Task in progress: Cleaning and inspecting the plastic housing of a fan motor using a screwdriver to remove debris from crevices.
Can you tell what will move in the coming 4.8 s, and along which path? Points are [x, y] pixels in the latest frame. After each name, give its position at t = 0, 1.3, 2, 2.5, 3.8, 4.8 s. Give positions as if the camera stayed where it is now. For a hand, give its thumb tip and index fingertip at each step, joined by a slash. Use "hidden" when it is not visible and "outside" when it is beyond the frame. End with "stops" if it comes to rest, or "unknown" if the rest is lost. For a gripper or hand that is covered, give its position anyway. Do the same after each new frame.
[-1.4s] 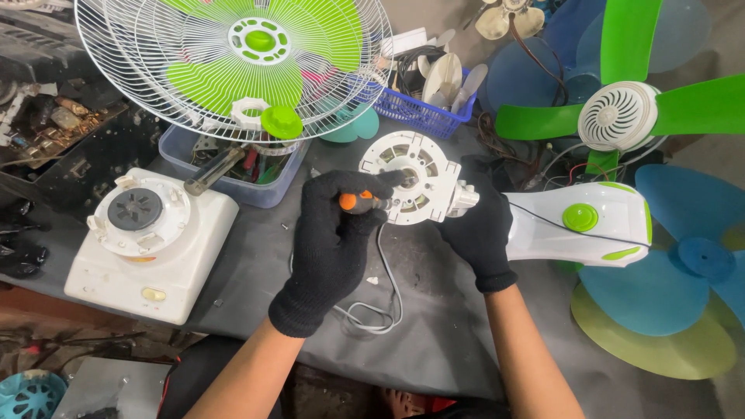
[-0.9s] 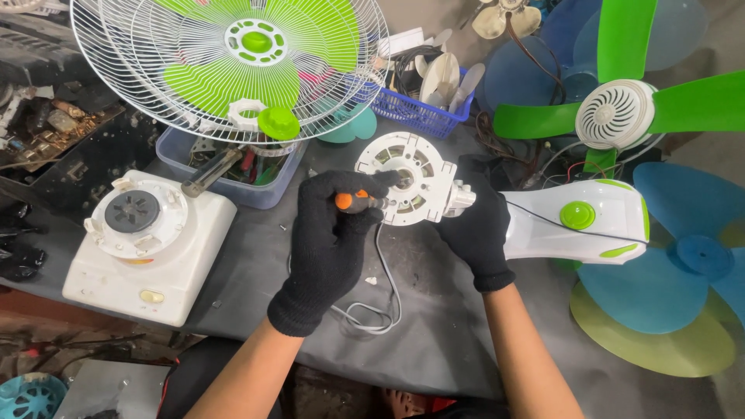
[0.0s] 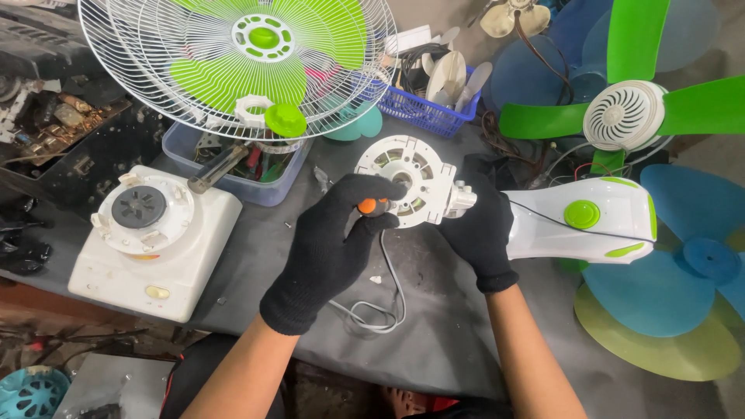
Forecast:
orange and black screwdriver: [374, 206] [346, 187] [346, 181] [351, 196] hidden [367, 175]
white and green fan body with motor housing: [521, 221] [494, 200] [481, 206] stops
left hand: [394, 214]/[388, 189] [363, 194]/[361, 178] [365, 190]/[360, 176] [374, 202]/[368, 178] [360, 190]/[382, 171] [358, 176]/[375, 158]
right hand: [433, 203]/[460, 186] [432, 211]/[457, 171] [468, 187]/[439, 169] [469, 174]/[451, 168] [467, 190]/[438, 170] [467, 188]/[439, 167]

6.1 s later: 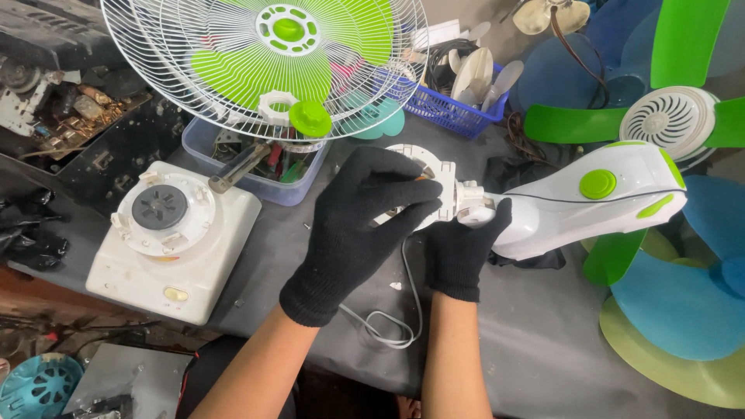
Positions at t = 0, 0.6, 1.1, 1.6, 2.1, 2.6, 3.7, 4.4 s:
orange and black screwdriver: [420, 180] [416, 184] [418, 177] [390, 176] [412, 181] [421, 194] [378, 214] [397, 212]
left hand: [431, 197]/[434, 192] [416, 192]/[427, 165] [420, 187]/[430, 189] [410, 178]/[412, 152] [414, 197]/[426, 150] [429, 203]/[438, 178] [398, 215]/[393, 196] [398, 213]/[395, 201]
right hand: [502, 198]/[474, 175] [502, 196]/[468, 167] [500, 197]/[473, 172] [506, 170]/[479, 169] [499, 197]/[459, 161] [501, 195]/[463, 167] [475, 168]/[470, 170] [476, 172]/[471, 171]

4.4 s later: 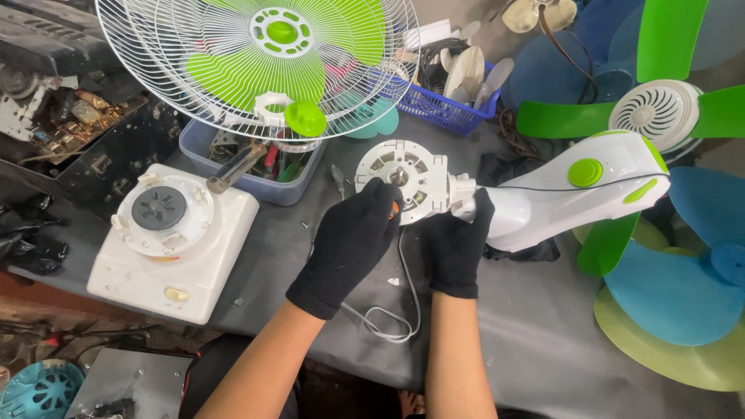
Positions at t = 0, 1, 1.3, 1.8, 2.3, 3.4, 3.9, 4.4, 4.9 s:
right hand: [470, 167]/[465, 166] [467, 166]/[461, 163] [466, 165]/[461, 163] [456, 173]/[464, 170] [428, 205]/[472, 182] [446, 173]/[469, 167] [479, 177]/[469, 174] [461, 178]/[464, 173] [467, 186]/[458, 173]

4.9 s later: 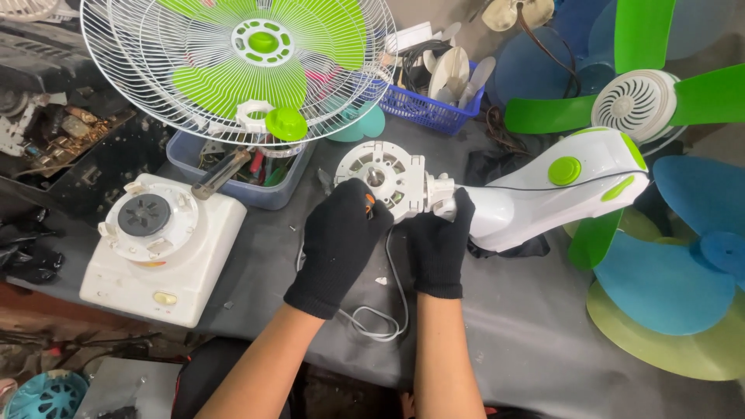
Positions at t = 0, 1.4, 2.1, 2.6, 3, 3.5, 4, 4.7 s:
orange and black screwdriver: [369, 204] [369, 207] [303, 187] [322, 184] hidden hidden hidden hidden
white and green fan body with motor housing: [489, 207] [488, 209] [491, 209] [494, 200] [489, 177] [487, 158] [457, 157] [454, 160]
left hand: [376, 198]/[367, 209] [365, 204]/[359, 202] [318, 181]/[309, 199] [333, 182]/[326, 165] [351, 207]/[346, 160] [354, 191]/[344, 161] [358, 194]/[317, 163] [346, 178]/[312, 160]
right hand: [445, 182]/[438, 170] [418, 208]/[436, 213] [459, 190]/[445, 172] [467, 172]/[452, 173] [468, 157]/[452, 162] [459, 150]/[446, 159] [435, 159]/[419, 177] [381, 226]/[390, 225]

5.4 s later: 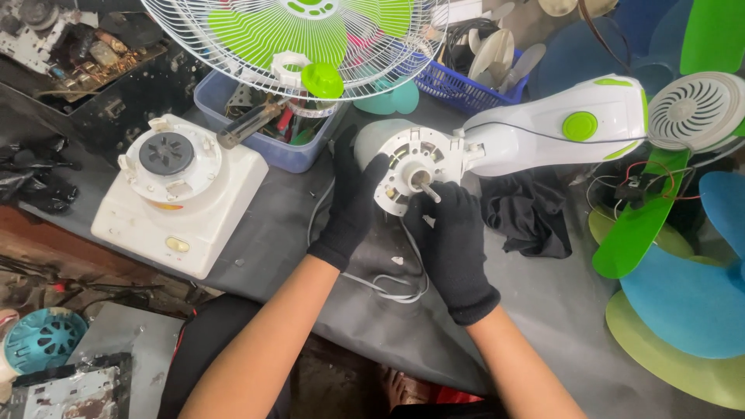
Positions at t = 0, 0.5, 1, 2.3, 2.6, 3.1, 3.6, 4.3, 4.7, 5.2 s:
left hand: [376, 147]/[342, 124] [376, 146]/[349, 124] [379, 137]/[363, 124] [363, 143]/[348, 128] [363, 145]/[350, 129] [363, 143]/[355, 124] [370, 161]/[344, 112] [379, 149]/[355, 101] [379, 152]/[358, 105] [380, 150]/[361, 104]
right hand: [421, 200]/[425, 207] [429, 203]/[436, 202] [450, 204]/[453, 189] [449, 198]/[457, 192] stops

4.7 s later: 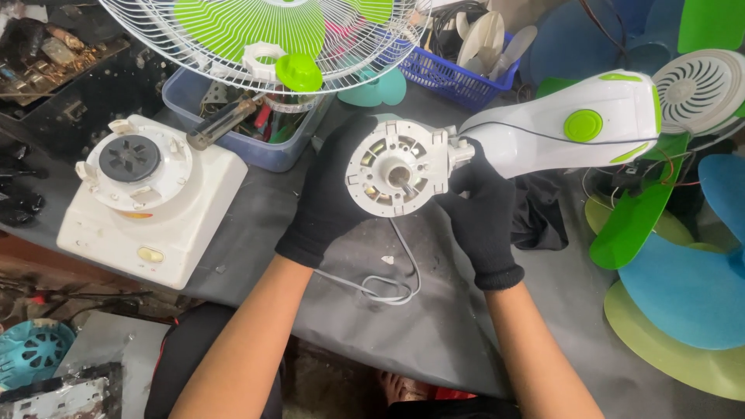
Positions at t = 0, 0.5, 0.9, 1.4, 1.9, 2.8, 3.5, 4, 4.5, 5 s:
right hand: [445, 196]/[453, 190] [444, 196]/[453, 189] [444, 196]/[453, 189] [443, 198]/[452, 189] [437, 193]/[446, 187] [434, 190]/[444, 188] [443, 189]/[440, 184] [403, 208]/[398, 206] [397, 194]/[409, 194] [391, 192]/[402, 197]

